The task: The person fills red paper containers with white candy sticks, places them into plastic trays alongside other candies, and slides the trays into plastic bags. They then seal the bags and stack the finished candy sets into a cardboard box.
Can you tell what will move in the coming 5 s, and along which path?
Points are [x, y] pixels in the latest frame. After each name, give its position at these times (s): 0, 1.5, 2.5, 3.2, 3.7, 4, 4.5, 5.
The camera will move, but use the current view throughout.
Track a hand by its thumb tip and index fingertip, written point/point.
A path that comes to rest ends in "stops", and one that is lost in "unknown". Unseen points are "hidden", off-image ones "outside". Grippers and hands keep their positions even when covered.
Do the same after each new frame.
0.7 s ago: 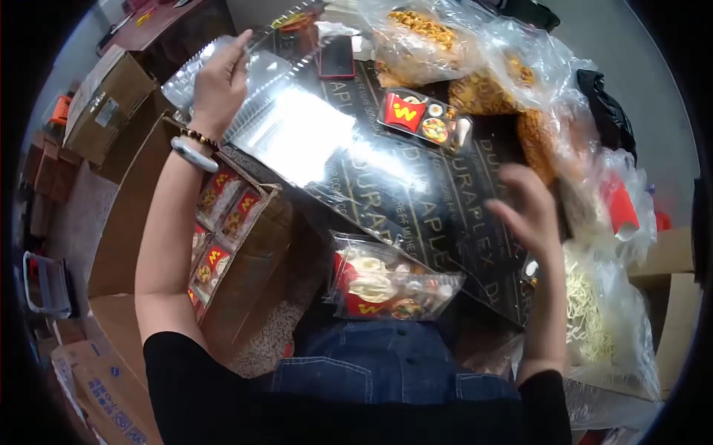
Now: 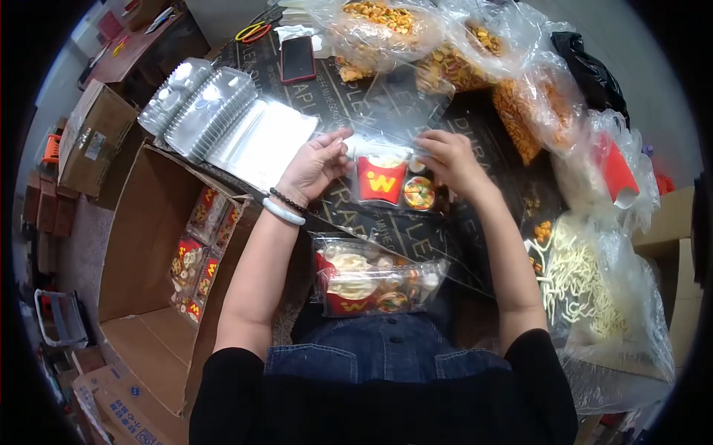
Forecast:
candy tray with red fries carton: [399, 181] [415, 176] [415, 173] [395, 166] [395, 160] [393, 162] [398, 165] [402, 161]
clear plastic tray lid: [401, 108] [415, 174] [412, 173] [389, 166] [390, 161] [390, 162] [396, 164] [402, 160]
left hand: [340, 141]/[350, 132] [395, 135]/[396, 122] [388, 144]/[381, 143] [346, 128]/[332, 111] [307, 143]/[283, 121] [304, 144]/[282, 125] [217, 117]/[209, 118] [298, 160]/[283, 152]
right hand: [420, 162]/[417, 143] [494, 360]/[493, 353] [422, 217]/[427, 152] [380, 199]/[387, 140] stops

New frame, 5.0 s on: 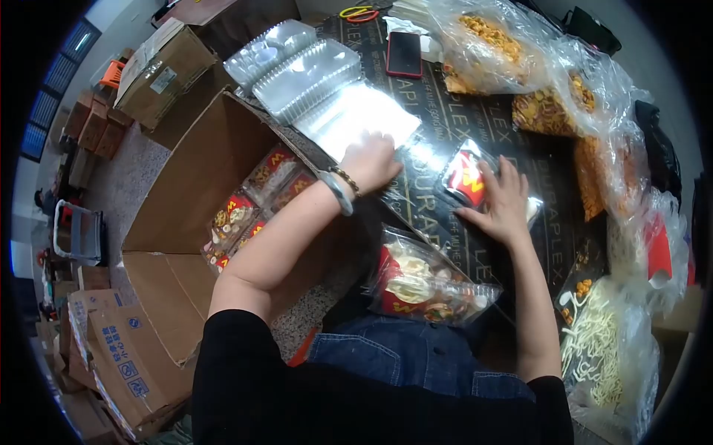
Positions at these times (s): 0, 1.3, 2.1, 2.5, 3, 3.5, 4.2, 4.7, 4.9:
candy tray with red fries carton: [490, 187] [484, 187] [433, 173] [417, 160] [415, 161] [418, 170] [454, 301] [449, 301] [455, 297]
clear plastic tray lid: [490, 186] [484, 186] [433, 172] [417, 159] [415, 160] [418, 169] [454, 301] [449, 301] [455, 297]
clear plastic bag: [365, 126] [371, 130] [374, 132] [373, 135] [414, 160] [423, 173] [456, 270] [447, 275] [453, 275]
left hand: [393, 154]/[380, 142] [359, 129]/[369, 115] [345, 127]/[353, 112] [348, 157]/[384, 129] [370, 169]/[409, 135] [444, 229]/[495, 208] [475, 202]/[480, 209] [472, 221]/[484, 219] [470, 220]/[483, 215]
right hand: [462, 212]/[483, 163] [467, 209]/[480, 161] [417, 202]/[411, 144] [388, 177]/[393, 125] [458, 180]/[475, 165] [468, 198]/[465, 190] [548, 229]/[554, 225] [479, 216]/[479, 204] [581, 211]/[571, 205]

